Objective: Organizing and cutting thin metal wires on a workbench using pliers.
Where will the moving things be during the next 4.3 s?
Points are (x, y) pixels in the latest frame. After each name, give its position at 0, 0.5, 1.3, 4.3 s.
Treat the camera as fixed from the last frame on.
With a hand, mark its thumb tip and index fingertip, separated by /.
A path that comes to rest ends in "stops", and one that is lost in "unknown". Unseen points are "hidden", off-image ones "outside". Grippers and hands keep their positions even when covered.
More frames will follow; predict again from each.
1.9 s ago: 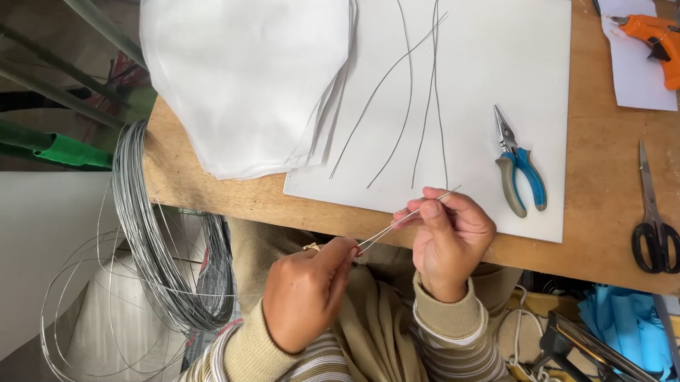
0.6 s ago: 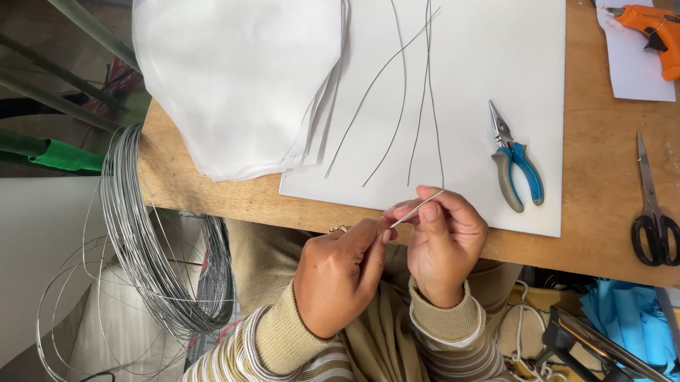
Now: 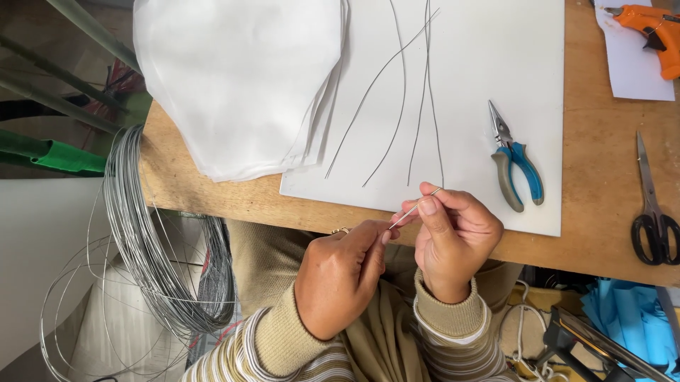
bunch of long thin metal wires: (401, 219) (398, 218) (396, 219) (551, 103)
left hand: (381, 238)/(393, 229) (377, 237)/(387, 236) (364, 236)/(368, 242) (455, 165)/(466, 174)
right hand: (426, 201)/(435, 195) (423, 201)/(432, 195) (465, 182)/(464, 180) unknown

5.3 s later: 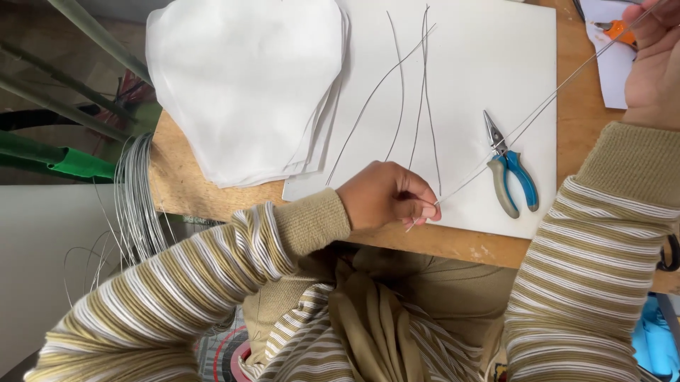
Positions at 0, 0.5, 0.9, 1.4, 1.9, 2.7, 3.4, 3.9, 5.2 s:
blue and grey needle-nose pliers: (507, 162) (507, 162) (507, 162) (507, 162) (507, 162) (507, 162) (507, 162) (508, 159) (421, 248)
bunch of long thin metal wires: (537, 111) (528, 127) (536, 133) (523, 154) (472, 139) (466, 115) (458, 94) (467, 97) (441, 81)
left hand: (436, 210)/(436, 220) (418, 206)/(420, 208) (423, 220)/(429, 212) (453, 203)/(452, 199) (434, 172)/(429, 171) (447, 149)/(448, 145) (447, 110)/(449, 107) (458, 114)/(444, 121) (435, 99)/(420, 100)

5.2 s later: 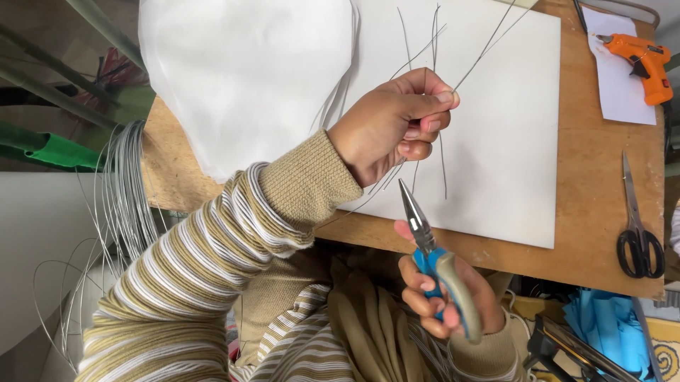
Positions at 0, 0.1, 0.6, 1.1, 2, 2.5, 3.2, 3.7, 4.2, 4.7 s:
blue and grey needle-nose pliers: (433, 258) (435, 270) (438, 253) (440, 255) (442, 252) (433, 234) (432, 220) (425, 205) (421, 199) (423, 198)
bunch of long thin metal wires: (460, 85) (460, 84) (476, 105) (485, 121) (507, 151) (492, 118) (481, 112) (476, 104) (472, 97) (472, 96)
left hand: (452, 104)/(437, 104) (452, 103)/(436, 104) (451, 137)/(448, 138) (458, 155)/(454, 152) (468, 175)/(477, 157) (456, 150)/(459, 136) (448, 142)/(449, 137) (446, 135)/(447, 130) (442, 129)/(443, 124) (443, 129)/(444, 122)
right hand: (426, 260)/(395, 223) (502, 328)/(387, 249) (490, 277)/(409, 241) (519, 270)/(408, 251) (436, 268)/(404, 244) (424, 261)/(393, 228) (424, 230)/(403, 208) (426, 213)/(416, 205) (419, 207)/(414, 210) (422, 204)/(417, 206)

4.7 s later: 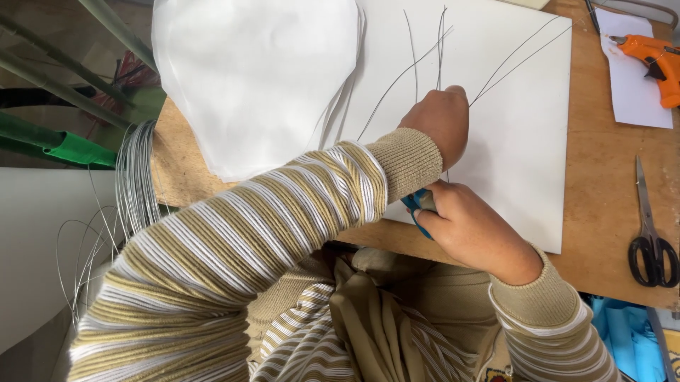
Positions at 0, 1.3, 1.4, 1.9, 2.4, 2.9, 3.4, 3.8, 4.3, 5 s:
blue and grey needle-nose pliers: (418, 201) (419, 195) (419, 194) (429, 173) (432, 160) (413, 165) (421, 161) (420, 161) (424, 162) (439, 134)
bunch of long thin metal wires: (475, 100) (471, 95) (472, 96) (474, 73) (460, 52) (455, 47) (459, 52) (456, 55) (460, 52) (438, 29)
left hand: (445, 132)/(446, 125) (442, 125)/(443, 120) (443, 125)/(444, 119) (452, 88)/(458, 87) (428, 69)/(446, 66) (422, 68)/(440, 63) (425, 76)/(442, 67) (423, 80)/(440, 69) (427, 74)/(444, 66) (430, 19)/(432, 20)
right hand: (422, 207)/(417, 209) (417, 208)/(413, 196) (416, 206)/(415, 200) (411, 185)/(418, 171) (422, 178)/(417, 155) (414, 185)/(417, 159) (412, 177)/(422, 163) (409, 174)/(418, 163) (402, 174)/(408, 163) (441, 139)/(446, 127)

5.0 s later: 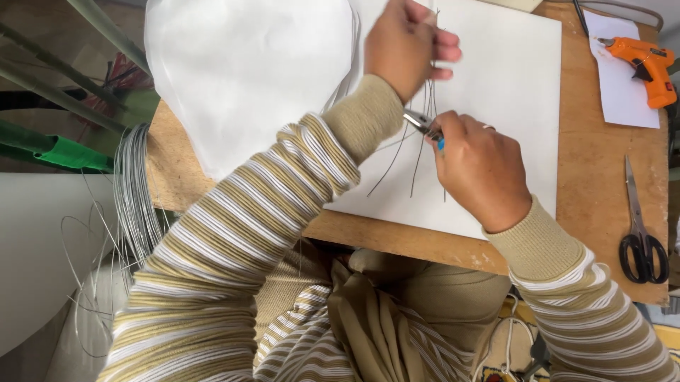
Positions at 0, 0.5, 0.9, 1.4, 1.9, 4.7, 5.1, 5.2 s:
blue and grey needle-nose pliers: (436, 135) (495, 134) (505, 149) (505, 155) hidden (515, 160) stops
bunch of long thin metal wires: (433, 32) (379, 48) (396, 72) (396, 165) (461, 175) (448, 291) (434, 302) (471, 296)
left hand: (426, 22)/(428, 23) (378, 52)/(373, 55) (393, 79)/(388, 85) (393, 162)/(386, 172) (397, 216)/(395, 225) (298, 316)/(293, 318) (210, 243)/(211, 243) (193, 269)/(201, 266)
right hand: (437, 141)/(443, 129) (478, 138)/(502, 132) (493, 156)/(516, 148) (489, 150)/(507, 130) (545, 117)/(517, 77) unknown

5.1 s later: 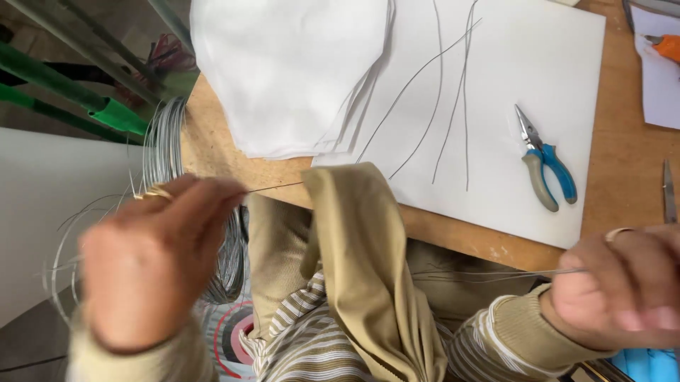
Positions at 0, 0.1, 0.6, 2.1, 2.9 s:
bunch of long thin metal wires: (446, 272) (484, 278) hidden (431, 184) (427, 185)
left hand: (234, 200)/(235, 201) (216, 226)/(222, 225) (279, 174)/(293, 171) (422, 195)/(432, 209) (416, 196)/(427, 215)
right hand: (668, 310)/outside (631, 286)/(658, 279) (445, 220)/(425, 226) (455, 157)/(448, 138) (457, 152)/(456, 135)

